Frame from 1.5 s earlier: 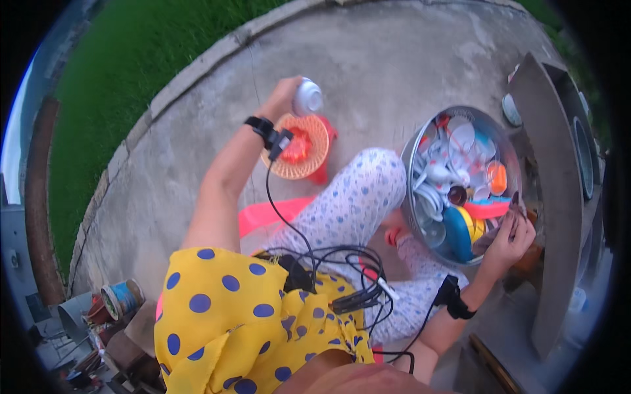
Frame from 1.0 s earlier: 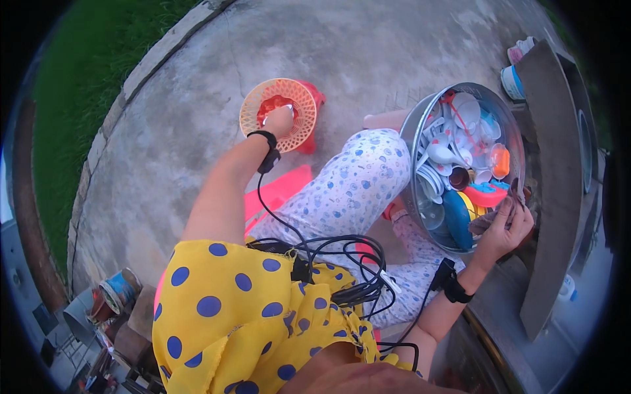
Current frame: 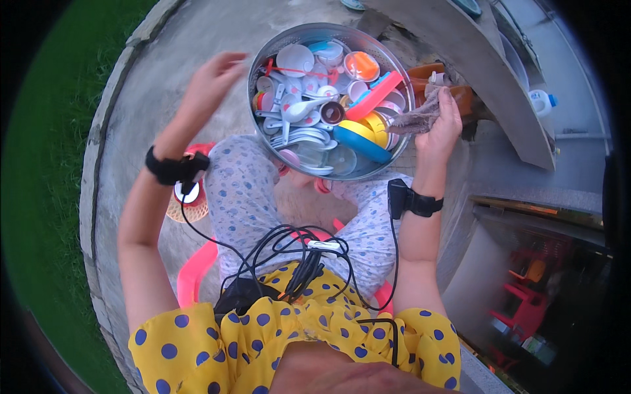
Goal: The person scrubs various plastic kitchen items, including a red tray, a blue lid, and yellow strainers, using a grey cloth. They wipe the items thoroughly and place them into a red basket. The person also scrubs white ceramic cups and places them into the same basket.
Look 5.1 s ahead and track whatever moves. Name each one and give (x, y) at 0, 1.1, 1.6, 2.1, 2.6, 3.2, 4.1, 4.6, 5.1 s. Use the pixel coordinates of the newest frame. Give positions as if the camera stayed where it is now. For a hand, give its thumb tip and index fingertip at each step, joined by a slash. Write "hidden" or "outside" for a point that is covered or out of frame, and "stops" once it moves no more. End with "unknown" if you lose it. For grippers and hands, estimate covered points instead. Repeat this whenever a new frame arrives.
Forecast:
grey cloth: (422, 111) (413, 109) (391, 74) (380, 76) (396, 72) (402, 86) (357, 100) (351, 92) (346, 86)
red toy stove tray with blue burners: (375, 96) (369, 74) (367, 104) (371, 112) (361, 105) (362, 101) (358, 88) (348, 79) (344, 73)
left hand: (245, 68)/(246, 57) (365, 60)/(359, 72) (356, 116)/(367, 84) (345, 64)/(372, 82) (347, 64)/(372, 81) (354, 70)/(368, 80) (348, 73)/(359, 71) (331, 57)/(347, 56) (311, 41)/(346, 49)
right hand: (447, 88)/(439, 83) (432, 86)/(425, 81) (381, 94)/(386, 83) (362, 104)/(364, 80) (379, 97)/(379, 78) (394, 104)/(397, 92) (479, 109)/(490, 70) unknown

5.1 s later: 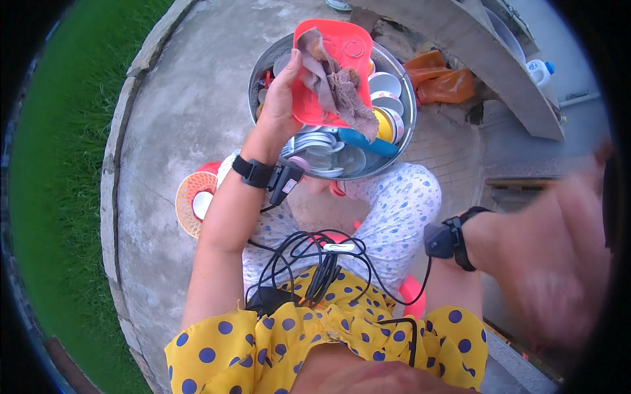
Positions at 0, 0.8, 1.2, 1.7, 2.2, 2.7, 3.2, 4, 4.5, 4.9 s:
grey cloth: (336, 86) (362, 52) (380, 71) (351, 96) (323, 83) (373, 113) (382, 63) (346, 61) (357, 63) (339, 72)
red toy stove tray with blue burners: (332, 74) (330, 87) (339, 85) (305, 69) (330, 66) (331, 57) (308, 58) (348, 97) (340, 92) (339, 91)
left hand: (294, 49)/(330, 50) (307, 59)/(335, 63) (315, 61)/(336, 66) (271, 48)/(299, 45) (287, 55)/(327, 59) (269, 52)/(302, 49) (252, 48)/(276, 39) (311, 59)/(336, 56) (305, 55)/(335, 52) (300, 52)/(331, 52)

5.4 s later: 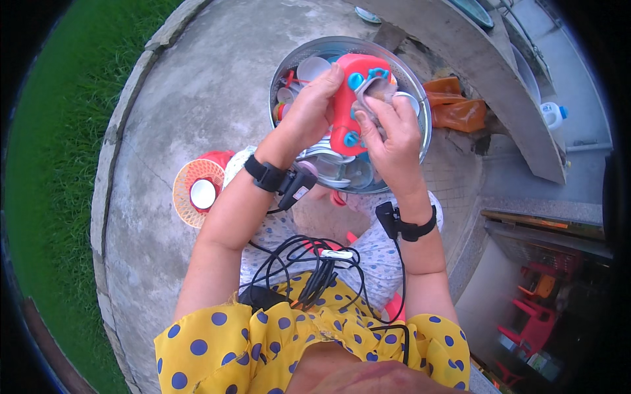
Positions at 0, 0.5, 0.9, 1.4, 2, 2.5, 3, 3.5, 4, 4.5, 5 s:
grey cloth: (377, 94) (362, 100) (387, 84) (413, 109) (412, 114) (392, 112) (354, 100) (388, 107) (381, 97) (370, 91) (344, 102)
red toy stove tray with blue burners: (357, 104) (353, 96) (353, 109) (362, 108) (363, 119) (339, 85) (323, 72) (369, 109) (364, 107) (360, 102) (363, 89)
left hand: (338, 63)/(369, 69) (321, 55)/(351, 57) (345, 73)/(364, 74) (349, 76)/(367, 81) (346, 77)/(370, 85) (283, 47)/(317, 43) (267, 53)/(293, 44) (333, 62)/(365, 67) (341, 67)/(366, 68) (341, 64)/(369, 66) (332, 57)/(361, 64)
right hand: (358, 122)/(364, 97) (354, 129)/(354, 109) (372, 112)/(379, 92) (411, 99)/(418, 90) (422, 95)/(420, 91) (397, 101)/(397, 94) (334, 128)/(344, 106) (387, 95)/(397, 86) (361, 109)/(373, 93) (354, 117)/(358, 93) (345, 125)/(338, 99)

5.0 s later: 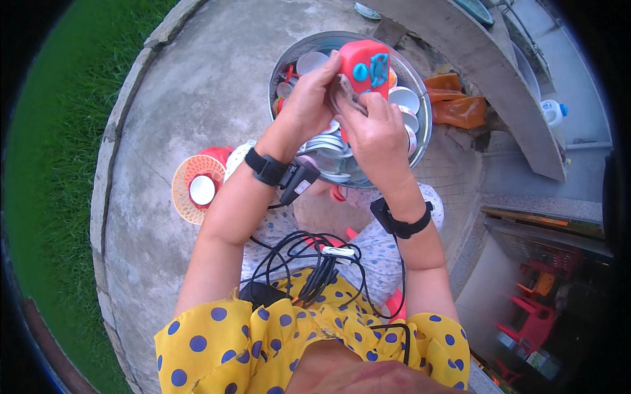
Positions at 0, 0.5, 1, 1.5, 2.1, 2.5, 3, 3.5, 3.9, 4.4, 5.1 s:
grey cloth: (345, 97) (336, 110) (413, 104) (406, 116) (401, 116) (404, 116) (414, 111) (428, 119) (434, 122) (436, 124) (384, 90)
red toy stove tray with blue burners: (364, 84) (337, 73) (321, 67) (142, 173) (189, 184) (181, 180) (207, 175) stops
blue square plastic dish: (376, 154) (376, 154) (376, 154) (376, 154) (376, 154) (376, 154) (376, 154) (376, 154) (392, 167) (375, 172) (356, 127)
left hand: (333, 52)/(362, 58) (279, 49)/(303, 43) (261, 32)/(287, 27) (163, 126)/(169, 130) (187, 171)/(190, 168) (180, 168)/(184, 165) (181, 162)/(182, 164) (202, 116)/(199, 110) (378, 170)/(396, 139) (359, 166)/(378, 157) (365, 131)/(377, 109)
right hand: (345, 119)/(339, 94) (347, 136)/(336, 113) (420, 90)/(425, 84) (417, 87)/(422, 82) (407, 93)/(411, 84) (409, 93)/(414, 84) (430, 91)/(433, 84) (452, 98)/(448, 91) (462, 105)/(454, 98) (464, 107)/(454, 99) (374, 109)/(380, 96)

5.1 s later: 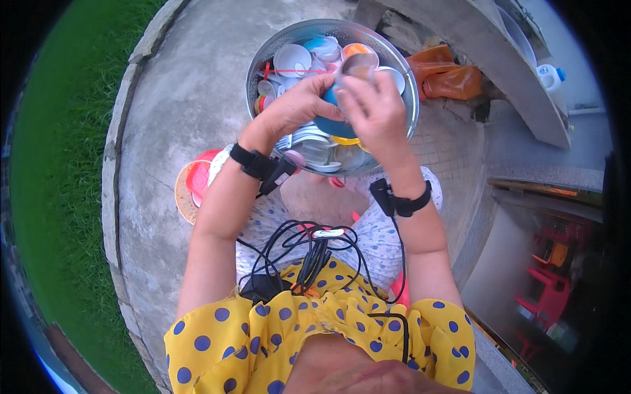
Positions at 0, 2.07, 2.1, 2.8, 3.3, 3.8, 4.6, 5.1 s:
grey cloth: (357, 71) (363, 60) (354, 63) (423, 65) (391, 89) (343, 75) (344, 110) (352, 78)
blue square plastic dish: (337, 112) (350, 83) (353, 78) (353, 67) (359, 91) (353, 95) (337, 72) (358, 98)
left hand: (345, 116)/(356, 91) (325, 54)/(347, 57) (321, 51)/(343, 55) (287, 39)/(321, 36) (321, 47)/(340, 52) (331, 63)/(351, 52) (312, 64)/(330, 32) (315, 39)/(358, 55)
right hand: (349, 92)/(353, 78) (343, 88)/(347, 65) (338, 92)/(340, 69) (413, 68)/(416, 57) (362, 104)/(366, 90) (333, 105)/(331, 75) (334, 118)/(337, 110) (339, 94)/(346, 62)

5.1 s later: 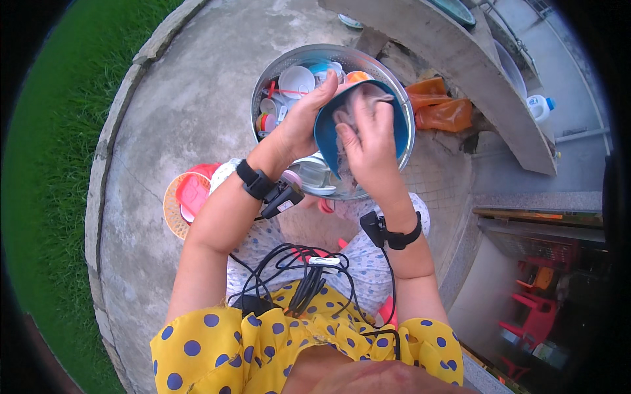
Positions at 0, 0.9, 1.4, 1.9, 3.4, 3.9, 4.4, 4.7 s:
grey cloth: (359, 108) (398, 108) (389, 115) (396, 101) (377, 103) (355, 102) (363, 97) (384, 126)
blue square plastic dish: (361, 128) (356, 141) (352, 127) (358, 141) (349, 142) (347, 152) (345, 145) (355, 117)
left hand: (329, 67)/(366, 87) (362, 113)/(377, 101) (357, 118)/(365, 90) (360, 121)/(364, 102) (357, 121)/(354, 102) (360, 130)/(356, 108) (359, 125)/(355, 106) (338, 82)/(339, 85)
right hand: (345, 123)/(355, 93) (386, 109)/(399, 96) (390, 112)/(400, 100) (389, 113)/(394, 95) (373, 115)/(381, 100) (367, 120)/(364, 105) (365, 117)/(368, 102) (389, 112)/(401, 108)

